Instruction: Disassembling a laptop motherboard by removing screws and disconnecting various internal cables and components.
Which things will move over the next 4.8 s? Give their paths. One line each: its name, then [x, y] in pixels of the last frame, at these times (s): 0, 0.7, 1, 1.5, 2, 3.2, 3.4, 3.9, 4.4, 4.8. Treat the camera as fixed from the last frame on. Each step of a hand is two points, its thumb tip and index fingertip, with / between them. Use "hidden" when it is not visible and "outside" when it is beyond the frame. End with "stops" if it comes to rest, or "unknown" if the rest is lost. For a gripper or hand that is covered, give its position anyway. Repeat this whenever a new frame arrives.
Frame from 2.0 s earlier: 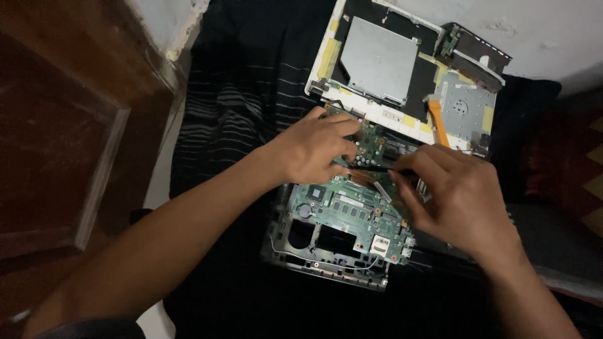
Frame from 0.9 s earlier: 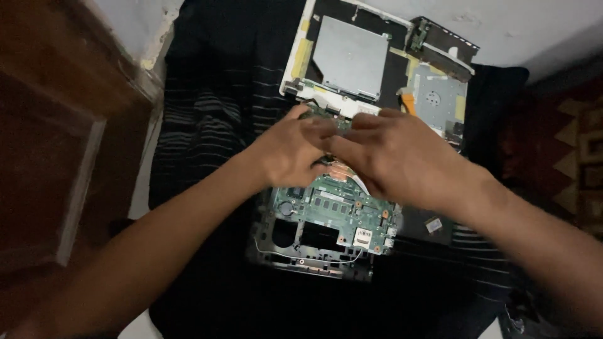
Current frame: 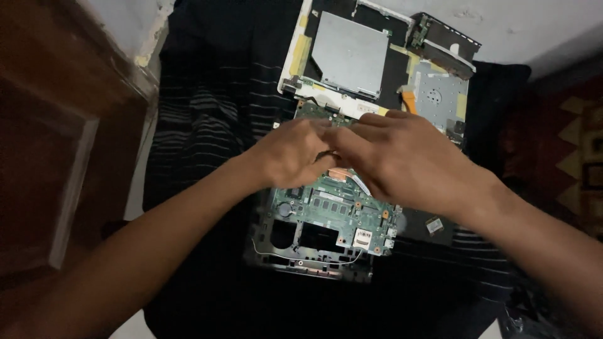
left hand: [340, 160]/[336, 155] [344, 168]/[349, 156] [346, 156]/[333, 170] [355, 171]/[337, 160] [351, 164]/[344, 160] [347, 167]/[343, 159] [332, 168]/[359, 145] [334, 172]/[352, 160] [340, 175]/[336, 160] [334, 167]/[318, 169]
right hand: [345, 152]/[329, 138] [370, 156]/[342, 143] [340, 167]/[333, 143] [343, 151]/[341, 151] [344, 150]/[335, 142] [351, 148]/[333, 134] [363, 157]/[332, 138] [364, 152]/[330, 141] [337, 166]/[318, 140] [328, 171]/[324, 133]

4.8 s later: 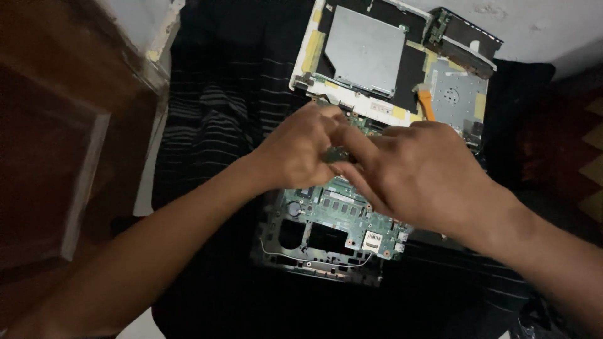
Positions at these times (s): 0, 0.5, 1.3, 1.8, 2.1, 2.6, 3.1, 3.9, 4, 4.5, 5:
black precision screwdriver: hidden hidden [365, 156] [375, 155] [405, 150] [437, 183] [517, 194] [524, 194] [507, 186] [398, 177] [371, 176]
left hand: [347, 167]/[331, 168] [343, 167]/[358, 151] [329, 171]/[339, 155] [332, 172]/[341, 151] [337, 171]/[341, 155] [370, 183]/[370, 181] [438, 209]/[432, 208] [406, 193]/[420, 193] [396, 168]/[401, 174] [323, 162]/[331, 149] [328, 177]/[344, 170]
right hand: [341, 171]/[339, 132] [366, 153]/[342, 130] [371, 157]/[365, 131] [388, 153]/[384, 140] [421, 149]/[420, 141] [458, 176]/[456, 174] [548, 199]/[542, 203] [546, 201]/[537, 197] [522, 203]/[514, 191] [416, 193]/[410, 176] [382, 183]/[381, 174]

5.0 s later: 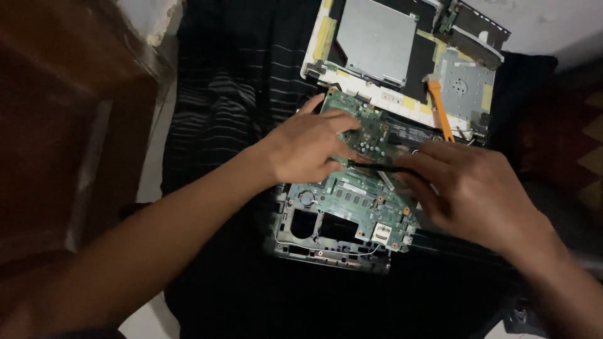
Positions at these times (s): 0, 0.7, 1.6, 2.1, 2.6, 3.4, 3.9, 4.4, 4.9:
black precision screwdriver: [388, 169] [387, 169] [366, 165] [358, 164] [353, 163] hidden hidden hidden [352, 163]
left hand: [340, 170]/[355, 163] [339, 170]/[349, 159] [344, 178]/[351, 161] [378, 184]/[387, 172] [370, 172]/[366, 164] [365, 166]/[352, 172] [380, 172]/[378, 165] [361, 174]/[373, 162] [334, 177]/[343, 168]
right hand: [400, 176]/[398, 167] [398, 179]/[399, 173] [375, 173]/[373, 162] [362, 170]/[354, 143] [359, 174]/[348, 134] [382, 166]/[344, 140] [383, 169]/[349, 149] [361, 169]/[398, 181] [360, 174]/[389, 173]

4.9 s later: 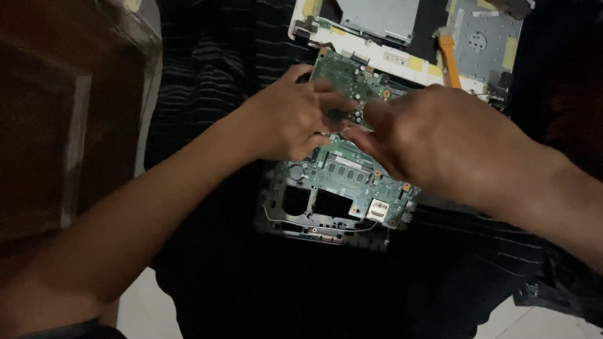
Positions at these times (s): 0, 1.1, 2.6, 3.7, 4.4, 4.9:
left hand: [330, 147]/[341, 137] [328, 146]/[329, 142] [376, 144]/[367, 130] [372, 152]/[390, 119] [368, 136]/[392, 126] [369, 154]/[383, 115]
right hand: [354, 142]/[389, 140] [409, 138]/[408, 158] [371, 134]/[353, 95] [374, 133]/[341, 94] [374, 141]/[365, 110] [380, 132]/[369, 110]

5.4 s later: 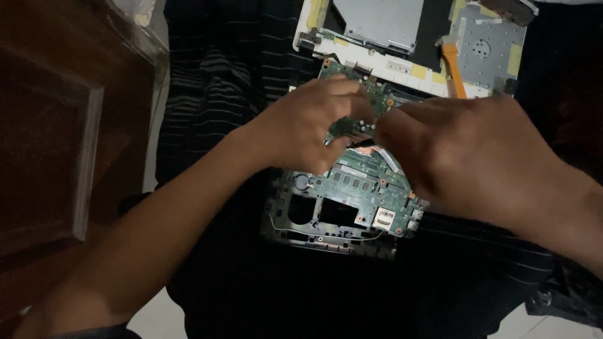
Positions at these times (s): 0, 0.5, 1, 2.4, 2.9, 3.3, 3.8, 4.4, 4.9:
black precision screwdriver: [367, 142] [402, 133] [543, 131] [497, 167] [434, 153] [424, 154] [395, 153] hidden hidden
left hand: [349, 147]/[363, 130] [363, 157]/[365, 134] [393, 188]/[363, 180] [374, 171]/[389, 144] [363, 152]/[371, 149] [359, 153]/[370, 150] [358, 165]/[364, 161] [388, 155]/[374, 151] [390, 158]/[372, 159]
right hand: [411, 133]/[412, 151] [416, 138]/[414, 117] [588, 121]/[578, 129] [503, 180]/[514, 165] [441, 162]/[446, 145] [430, 162]/[437, 149] [424, 173]/[388, 165] [412, 149]/[386, 143] [404, 155]/[406, 154]

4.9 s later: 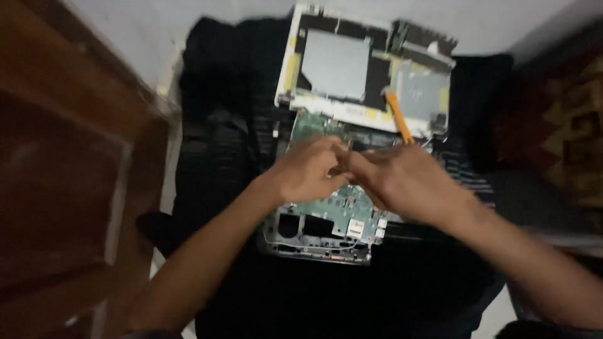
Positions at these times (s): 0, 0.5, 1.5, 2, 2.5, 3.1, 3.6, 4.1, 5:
black precision screwdriver: hidden hidden [368, 168] [367, 169] [366, 167] [367, 171] [367, 169] [369, 171] [386, 168]
left hand: [350, 181]/[338, 183] [351, 175]/[351, 182] [364, 175]/[358, 178] [363, 180]/[362, 163] [363, 178]/[370, 173] [364, 177]/[372, 171] [358, 176]/[361, 169] [361, 177]/[371, 166] [331, 179]/[340, 171]
right hand: [353, 177]/[356, 176] [361, 176]/[369, 173] [361, 165]/[357, 159] [365, 167]/[365, 161] [374, 165]/[368, 155] [368, 170]/[376, 155] [388, 166]/[378, 152] [369, 173]/[370, 161] [379, 168]/[380, 163]

